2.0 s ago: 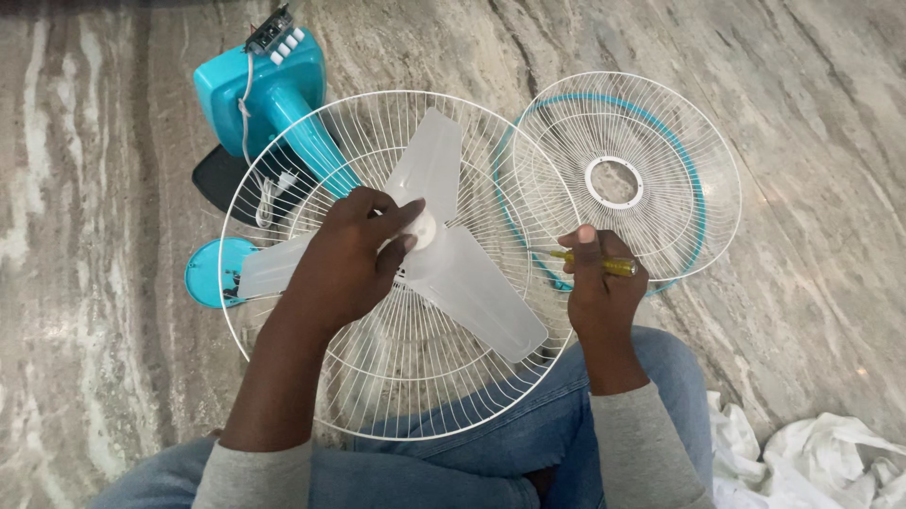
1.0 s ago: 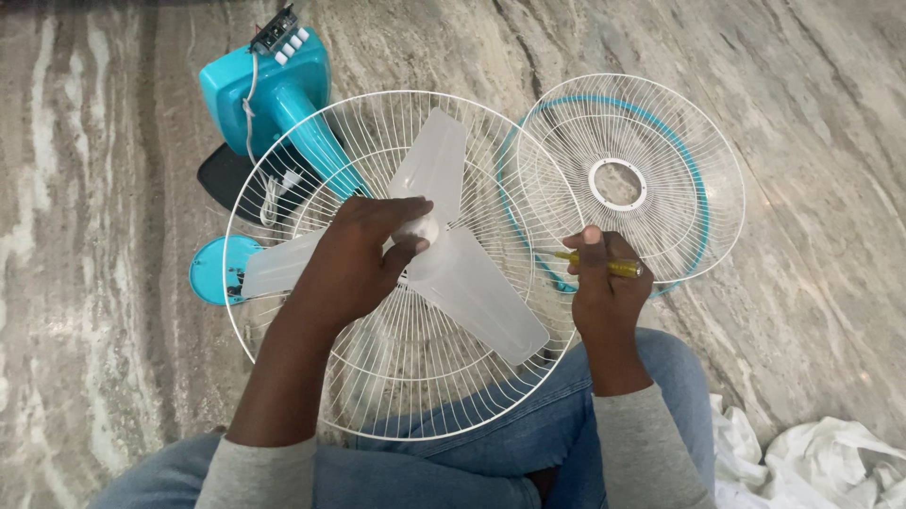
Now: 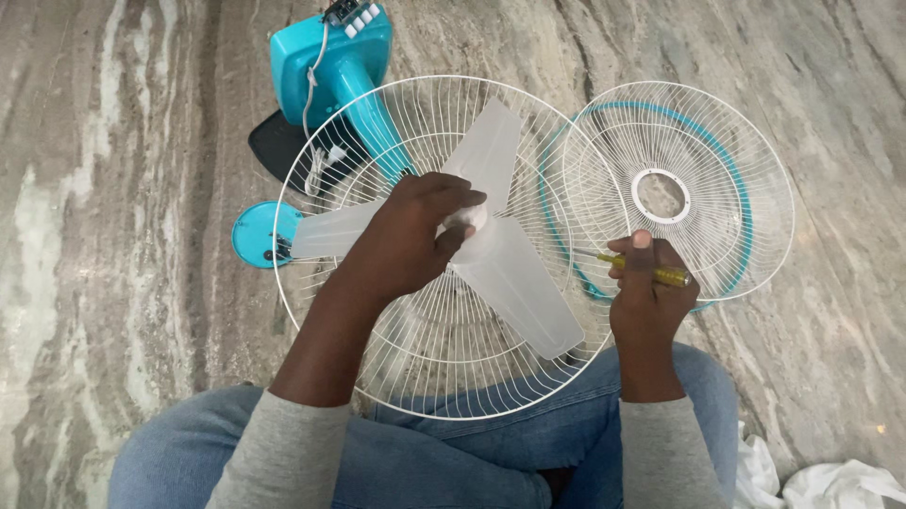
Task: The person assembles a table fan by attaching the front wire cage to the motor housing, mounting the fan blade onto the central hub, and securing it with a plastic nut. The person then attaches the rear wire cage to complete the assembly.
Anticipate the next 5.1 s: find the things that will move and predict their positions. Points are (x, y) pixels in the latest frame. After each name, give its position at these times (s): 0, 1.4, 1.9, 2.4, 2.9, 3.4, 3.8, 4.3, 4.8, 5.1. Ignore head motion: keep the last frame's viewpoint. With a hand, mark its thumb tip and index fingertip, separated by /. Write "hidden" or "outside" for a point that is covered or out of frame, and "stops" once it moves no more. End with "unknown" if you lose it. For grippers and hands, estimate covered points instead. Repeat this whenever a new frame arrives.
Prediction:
white plastic blade nut: (469, 215) (448, 172) (442, 185) (464, 199) (469, 213) stops
yellow-handled screwdriver: (644, 269) (644, 268) (644, 268) (645, 268) (644, 268) (645, 269) (645, 269) (643, 269) (616, 281) (562, 304)
left hand: (471, 234)/(482, 199) (447, 169)/(453, 150) (418, 157)/(448, 179) (478, 194)/(464, 185) (491, 226)/(470, 192) (489, 224)/(469, 192) (485, 225)/(476, 193) (463, 228)/(490, 190) (486, 234)/(459, 193) (474, 231)/(470, 194)
right hand: (642, 233)/(615, 247) (642, 232)/(614, 247) (643, 234)/(615, 248) (643, 232)/(616, 248) (642, 233)/(615, 249) (643, 233)/(615, 249) (644, 234)/(615, 249) (641, 235)/(614, 253) (585, 254)/(578, 271) (520, 304)/(536, 292)

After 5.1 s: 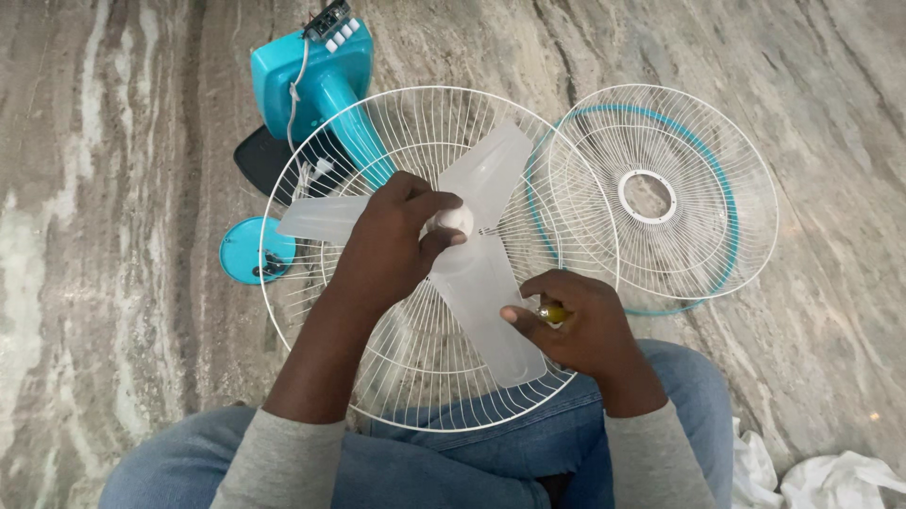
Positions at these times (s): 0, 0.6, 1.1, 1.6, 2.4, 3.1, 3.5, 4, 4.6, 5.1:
white plastic blade nut: (454, 222) (455, 225) (455, 227) (456, 224) (455, 228) (442, 197) (418, 193) (424, 201) (460, 220) (460, 221)
left hand: (460, 242)/(454, 206) (457, 242)/(458, 196) (445, 240)/(471, 210) (472, 238)/(448, 198) (447, 243)/(464, 217) (444, 194)/(437, 167) (394, 174)/(429, 183) (412, 187)/(438, 190) (454, 237)/(471, 210) (453, 243)/(465, 218)

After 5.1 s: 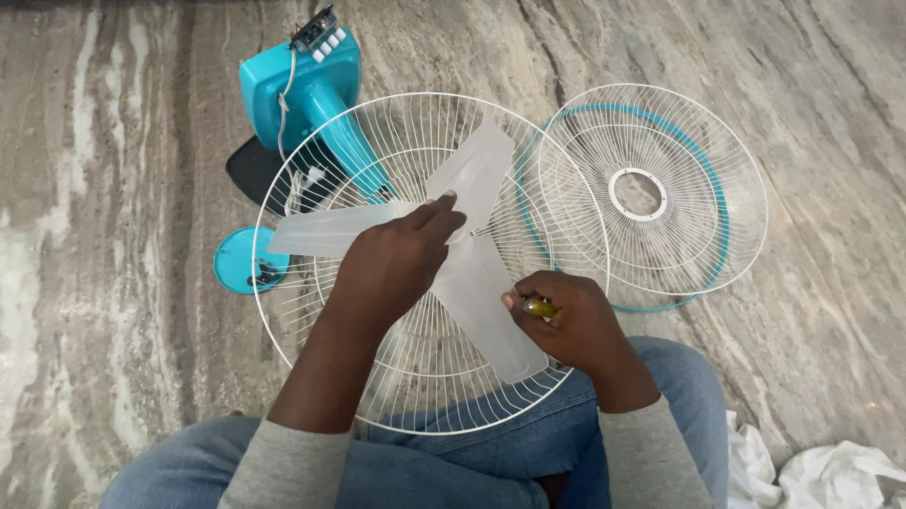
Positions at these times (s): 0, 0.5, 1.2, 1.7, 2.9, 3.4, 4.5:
white plastic blade nut: (449, 225) (448, 226) (447, 228) (443, 230) (421, 227) stops
yellow-handled screwdriver: (537, 305) (537, 306) (569, 295) (702, 258) (237, 197) (264, 214) (265, 216)
left hand: (443, 246)/(454, 221) (450, 240)/(450, 214) (444, 244)/(451, 211) (445, 250)/(446, 210) (282, 221)/(237, 207) (296, 226)/(273, 235) (298, 228)/(274, 235)
right hand: (504, 305)/(511, 300) (505, 305)/(512, 300) (530, 281)/(531, 282) (675, 238)/(676, 236) (434, 238)/(413, 217) (439, 234)/(423, 224) (440, 234)/(429, 206)

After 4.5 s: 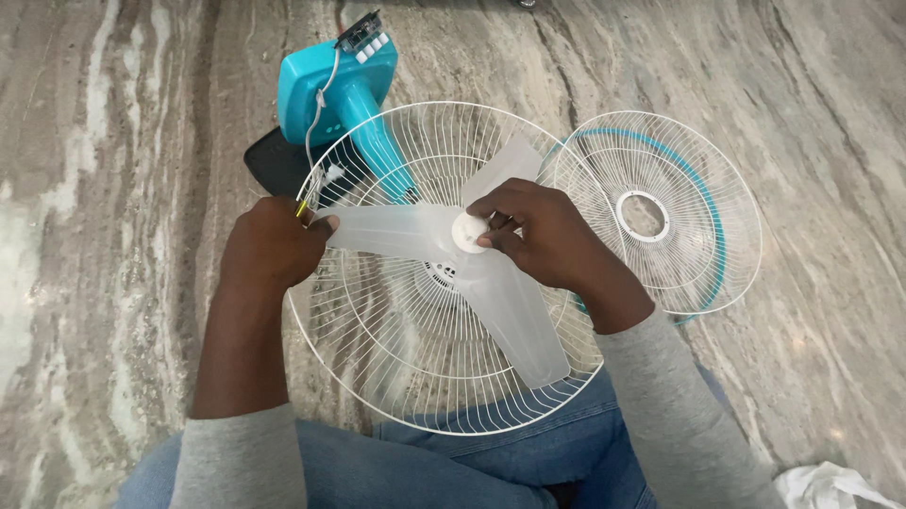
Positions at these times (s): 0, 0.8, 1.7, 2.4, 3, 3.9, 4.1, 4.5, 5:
right hand: (483, 243)/(475, 215) (493, 235)/(482, 210) (492, 236)/(473, 201) (494, 225)/(475, 192) (491, 242)/(474, 206) (480, 234)/(463, 219) (477, 237)/(466, 221) (476, 236)/(467, 222) (476, 243)/(460, 227)

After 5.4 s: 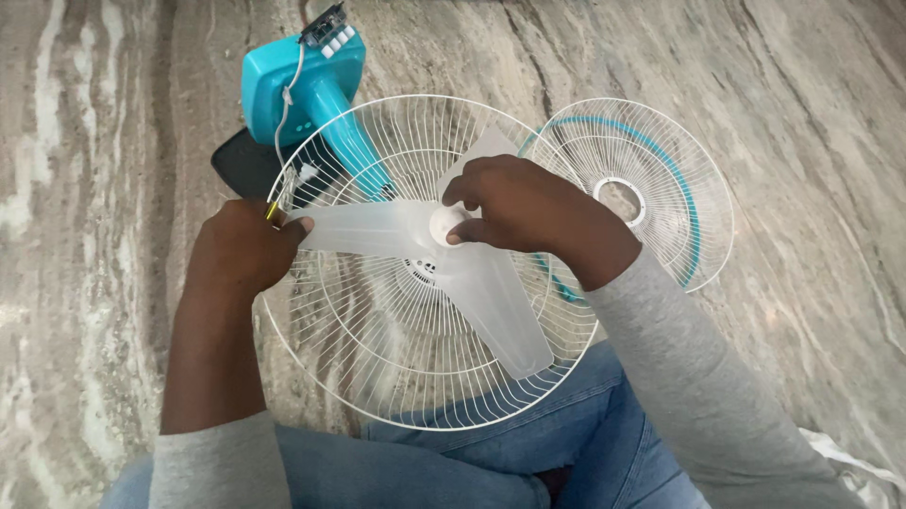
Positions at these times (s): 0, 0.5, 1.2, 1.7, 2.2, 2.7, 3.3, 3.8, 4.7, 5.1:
right hand: (458, 242)/(451, 208) (460, 236)/(438, 228) (464, 231)/(443, 227) (456, 236)/(450, 218) (466, 230)/(440, 236) (453, 237)/(440, 227) (453, 229)/(446, 208) (449, 242)/(429, 235) (450, 240)/(445, 211) (455, 237)/(433, 206)

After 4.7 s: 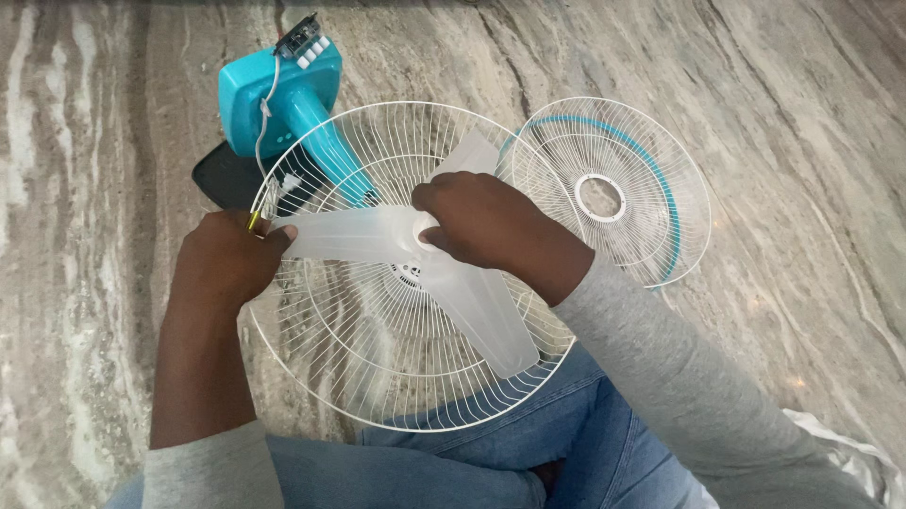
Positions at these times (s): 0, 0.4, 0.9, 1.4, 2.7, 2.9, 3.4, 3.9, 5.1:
right hand: (434, 242)/(428, 214) (439, 239)/(416, 209) (436, 243)/(415, 211) (439, 237)/(414, 223) (446, 245)/(427, 233) (440, 242)/(429, 221) (439, 239)/(431, 218) (441, 251)/(430, 233) (425, 252)/(444, 229)

